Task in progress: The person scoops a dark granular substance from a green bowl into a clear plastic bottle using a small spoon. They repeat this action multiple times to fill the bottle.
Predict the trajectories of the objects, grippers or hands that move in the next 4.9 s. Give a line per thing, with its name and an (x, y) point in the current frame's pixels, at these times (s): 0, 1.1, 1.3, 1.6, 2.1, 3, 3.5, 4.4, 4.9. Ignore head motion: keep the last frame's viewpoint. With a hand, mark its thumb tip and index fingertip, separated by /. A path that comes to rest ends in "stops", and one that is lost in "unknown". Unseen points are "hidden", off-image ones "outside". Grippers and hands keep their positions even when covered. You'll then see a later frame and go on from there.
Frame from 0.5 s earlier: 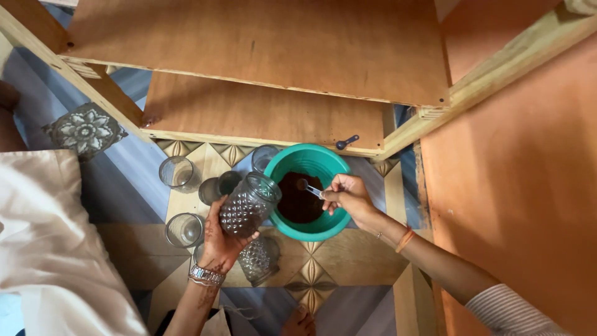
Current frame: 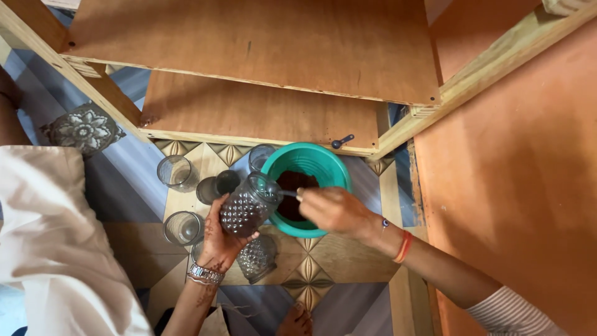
clear textured plastic jar: (250, 204) (245, 214) (249, 214) (250, 208) (255, 205) (221, 196) (190, 194) (179, 186) (177, 181)
small clear spoon: (285, 193) (305, 198) (303, 202) (314, 186) (288, 203) hidden hidden hidden hidden
left hand: (222, 199)/(237, 195) (231, 202)/(271, 207) (228, 202)/(264, 205) (226, 199)/(258, 201) (225, 198)/(243, 196) (194, 199)/(220, 193) (163, 196)/(192, 188) (152, 189)/(179, 180) (150, 186)/(177, 176)
right hand: (307, 205)/(315, 208) (309, 199)/(307, 197) (305, 202)/(307, 200) (323, 190)/(327, 190) (311, 216)/(317, 221) (318, 209)/(314, 205) (281, 206)/(275, 196) (219, 199)/(222, 170) (221, 199)/(224, 190)

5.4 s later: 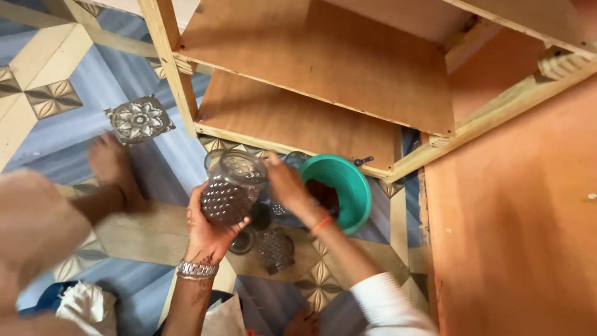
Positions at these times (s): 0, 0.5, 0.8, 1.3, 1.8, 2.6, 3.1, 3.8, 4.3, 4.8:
clear textured plastic jar: (232, 188) (271, 239) (275, 255) (300, 254) (296, 248) (289, 246) (288, 250) (308, 241) (327, 256) (325, 258)
dark round jar lid: hidden (374, 219) (333, 261) (334, 252) (324, 242) (318, 240) (316, 245) (330, 242) (342, 256) (340, 260)
left hand: (201, 182)/(226, 180) (239, 236)/(249, 223) (244, 245)/(264, 241) (288, 263)/(288, 236) (290, 261)/(288, 234) (282, 258)/(278, 229) (274, 257)/(277, 234) (264, 251)/(238, 221) (266, 187)/(244, 144) (327, 299)/(311, 248)
right hand: (270, 185)/(263, 164) (384, 216)/(373, 194) (339, 253)/(327, 236) (334, 245)/(322, 232) (324, 261)/(318, 219) (315, 267)/(307, 221) (315, 271)/(303, 228) (331, 274)/(309, 232) (348, 290)/(317, 248) (350, 292)/(319, 252)

